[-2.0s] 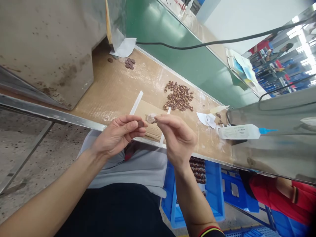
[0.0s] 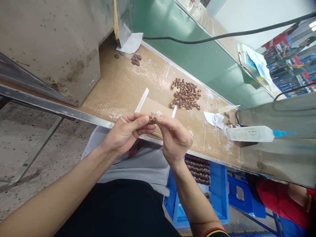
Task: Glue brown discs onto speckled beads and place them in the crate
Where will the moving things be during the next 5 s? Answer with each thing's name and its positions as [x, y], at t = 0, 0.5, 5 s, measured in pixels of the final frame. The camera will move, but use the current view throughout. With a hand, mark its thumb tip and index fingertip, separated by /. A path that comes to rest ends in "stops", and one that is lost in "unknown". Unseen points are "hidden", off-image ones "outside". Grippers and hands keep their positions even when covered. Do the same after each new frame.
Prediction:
right hand: [160, 122]/[156, 120] [161, 124]/[155, 121] [205, 120]/[202, 124]

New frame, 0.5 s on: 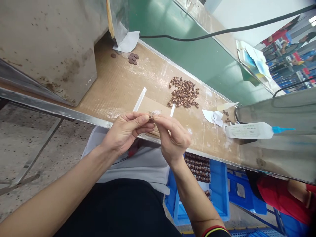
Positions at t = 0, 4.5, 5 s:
right hand: [159, 122]/[152, 119] [203, 118]/[200, 122] [200, 118]/[194, 116]

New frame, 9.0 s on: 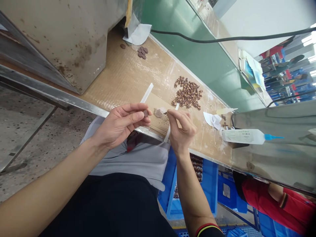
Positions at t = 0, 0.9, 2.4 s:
brown disc: [146, 113] [154, 126] [163, 126]
speckled brown bead: [165, 113] [160, 125] [168, 126]
left hand: [147, 114]/[148, 107] [155, 125]/[152, 121] [165, 124]/[162, 123]
right hand: [172, 113]/[167, 112] [166, 124]/[166, 121] [171, 129]/[172, 126]

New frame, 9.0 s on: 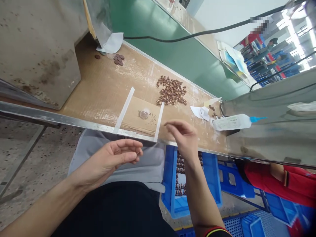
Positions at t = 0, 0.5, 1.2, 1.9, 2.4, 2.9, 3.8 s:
speckled brown bead: [147, 125] [152, 112] [145, 113] [148, 110] [138, 121] [136, 122] [136, 123]
left hand: [139, 155]/[140, 149] [129, 122]/[130, 119] [126, 119]/[128, 117] [128, 123]/[129, 118] [132, 124]/[130, 121] [131, 123]/[130, 121] [134, 123]/[133, 122]
right hand: [166, 127]/[165, 126] [158, 111]/[153, 110] [150, 111]/[143, 113] [156, 109]/[150, 108] [142, 119]/[143, 116] [141, 120]/[142, 117] [145, 124]/[139, 122]

